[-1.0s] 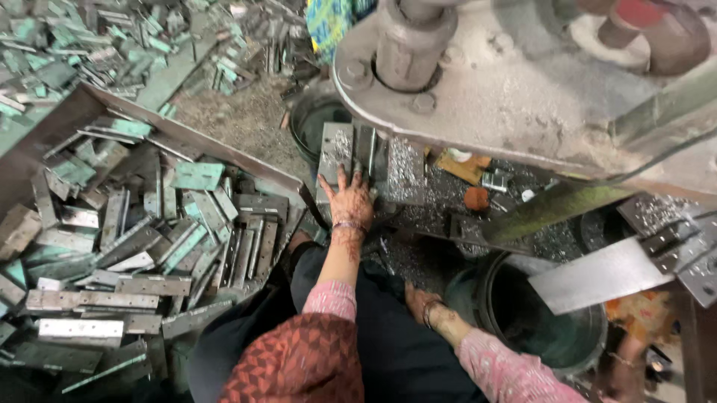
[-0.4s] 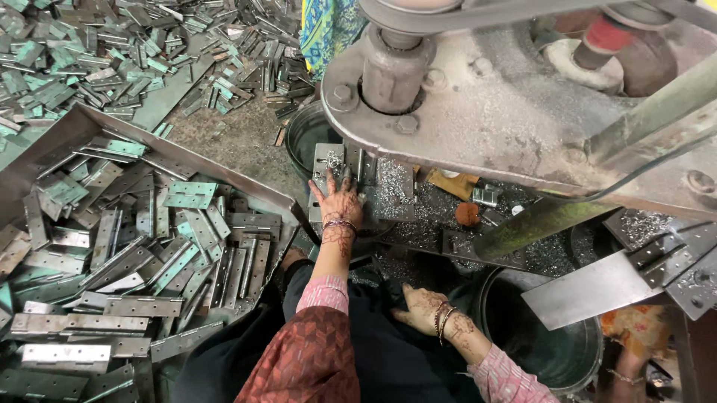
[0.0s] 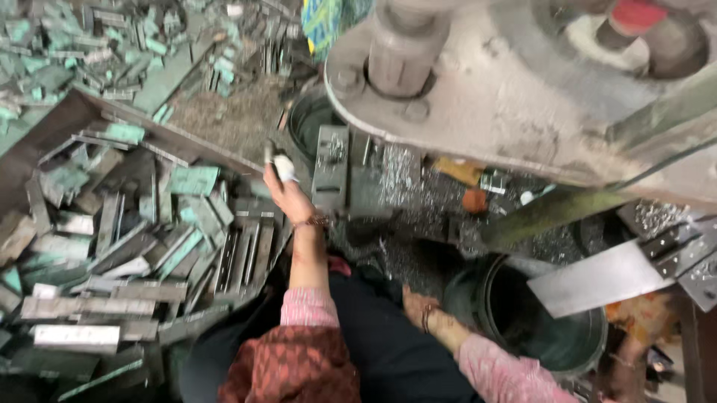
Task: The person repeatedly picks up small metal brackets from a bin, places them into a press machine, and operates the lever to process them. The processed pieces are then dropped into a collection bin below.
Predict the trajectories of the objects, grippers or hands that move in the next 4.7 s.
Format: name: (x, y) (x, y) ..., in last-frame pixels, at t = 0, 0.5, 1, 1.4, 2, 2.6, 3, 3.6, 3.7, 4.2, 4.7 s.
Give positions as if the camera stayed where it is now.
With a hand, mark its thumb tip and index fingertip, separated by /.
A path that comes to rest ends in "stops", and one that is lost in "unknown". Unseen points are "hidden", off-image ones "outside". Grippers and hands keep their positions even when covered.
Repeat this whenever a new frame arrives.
steel hinge bracket: (365, 152) (365, 152) (364, 160) (362, 189) (368, 189) (393, 196) (368, 193) (367, 186) (365, 182) stops
left hand: (294, 169)/(278, 158) (335, 193)/(324, 170) (362, 183)/(360, 170) (361, 225)/(360, 213) (362, 220)/(364, 205) (349, 201)/(343, 186) (347, 216)/(342, 194) (373, 212)/(362, 201) (371, 211)/(362, 201) (364, 211)/(363, 201) (367, 209)/(362, 194)
right hand: (402, 313)/(407, 295) (398, 307)/(412, 289) (401, 310)/(412, 291) (398, 301)/(410, 284) (399, 288)/(412, 280) (416, 209)/(424, 204) (378, 233)/(370, 214) (403, 306)/(416, 281) (402, 305)/(415, 279) (401, 310)/(407, 285) (398, 300)/(413, 281)

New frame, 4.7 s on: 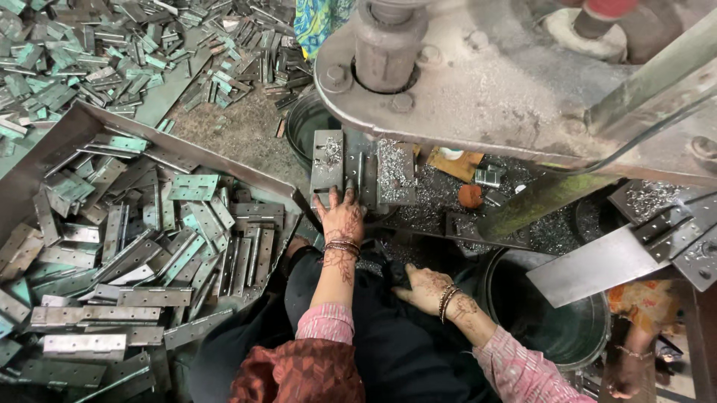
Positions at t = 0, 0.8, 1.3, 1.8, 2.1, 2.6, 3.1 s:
steel hinge bracket: (356, 177) (353, 166) (353, 171) (350, 162) (348, 160) (349, 154) (349, 154)
machine lever with black grip: (398, 275) (396, 280) (392, 295) (393, 280) (392, 289) (399, 284) (400, 287)
left hand: (362, 208)/(357, 194) (355, 200)/(355, 188) (357, 197)/(356, 190) (350, 199)/(349, 182) (352, 194)/(351, 180) (330, 200)/(319, 184) (238, 272)/(219, 263)
right hand: (398, 294)/(412, 275) (400, 296)/(407, 277) (396, 311)/(403, 288) (397, 300)/(406, 280) (396, 313)/(403, 291) (406, 301)/(409, 281) (409, 300)/(408, 273)

